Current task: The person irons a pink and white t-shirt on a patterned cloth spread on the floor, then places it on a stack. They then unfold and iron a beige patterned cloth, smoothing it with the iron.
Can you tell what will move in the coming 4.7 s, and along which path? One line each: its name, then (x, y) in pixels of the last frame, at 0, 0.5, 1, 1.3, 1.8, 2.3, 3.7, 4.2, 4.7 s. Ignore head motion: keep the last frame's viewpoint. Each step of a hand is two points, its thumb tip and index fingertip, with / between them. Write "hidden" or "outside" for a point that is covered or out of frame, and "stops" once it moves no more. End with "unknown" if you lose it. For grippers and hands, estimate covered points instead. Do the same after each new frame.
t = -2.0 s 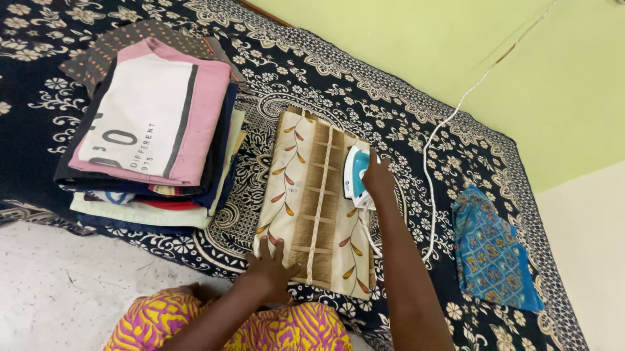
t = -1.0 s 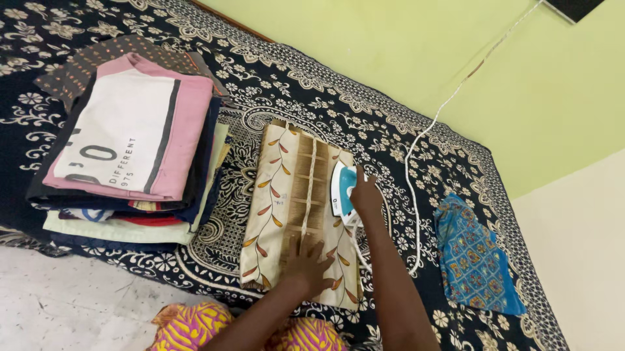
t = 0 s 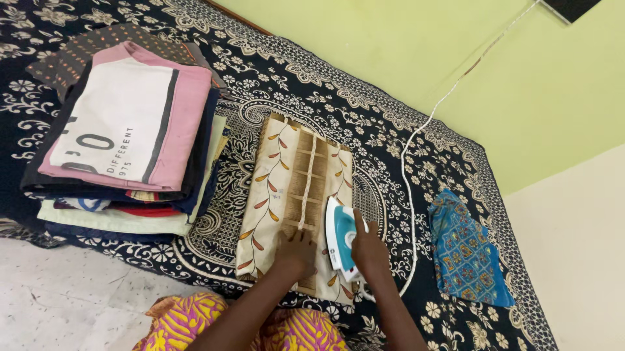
teal and white electric iron: (342, 237) (343, 171) (357, 224) (329, 244) (298, 176) (292, 224) (301, 184) (312, 175) (360, 216)
left hand: (315, 272)/(311, 246) (309, 268)/(311, 240) (311, 265)/(311, 240) (298, 248)/(296, 228) (285, 250)/(287, 222) (288, 247)/(282, 237) (283, 235)/(282, 233) (285, 242)/(286, 234) (285, 244)/(282, 233)
right hand: (359, 239)/(359, 209) (356, 166)/(358, 146) (373, 225)/(375, 198) (348, 243)/(345, 216) (311, 172)/(306, 149) (305, 222)/(295, 198) (319, 180)/(311, 157) (327, 171)/(322, 147) (379, 216)/(378, 191)

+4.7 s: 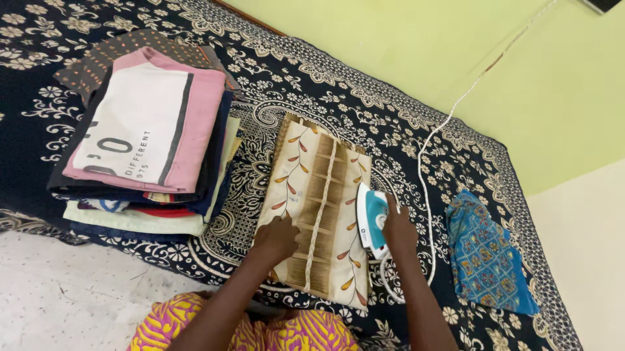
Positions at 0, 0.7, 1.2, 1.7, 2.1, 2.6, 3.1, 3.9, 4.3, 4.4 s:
teal and white electric iron: (372, 218) (409, 214) stops
beige leaf-patterned cloth: (318, 211) (317, 213) (319, 206) (319, 214) (320, 200) (314, 199) (311, 197) (310, 199) (322, 220) (321, 220)
left hand: (296, 246)/(294, 234) (272, 246)/(274, 211) (262, 233)/(273, 232) (249, 243)/(263, 243) (274, 203)/(270, 213) (254, 231)/(246, 222) (258, 221)/(245, 199) (257, 227)/(237, 190) (266, 245)/(263, 201) (266, 236)/(259, 200)
right hand: (391, 219)/(391, 194) (275, 281)/(288, 242) (359, 288)/(359, 268) (371, 287)/(356, 273) (384, 221)/(370, 220) (360, 233)/(358, 224) (360, 216)/(361, 212) (363, 232)/(369, 237) (363, 269)/(367, 261) (372, 271)/(385, 261)

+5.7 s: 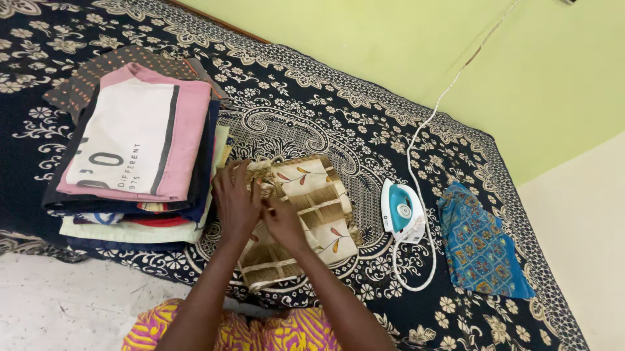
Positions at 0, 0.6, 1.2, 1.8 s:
beige leaf-patterned cloth: (296, 218) (285, 219) (304, 216) (310, 216)
left hand: (257, 183)/(246, 161) (246, 221)/(245, 181) (295, 237)/(286, 218) (295, 210)/(294, 196)
right hand: (263, 210)/(261, 205) (324, 211)/(333, 199) (323, 226)/(327, 223) (295, 236)/(295, 238)

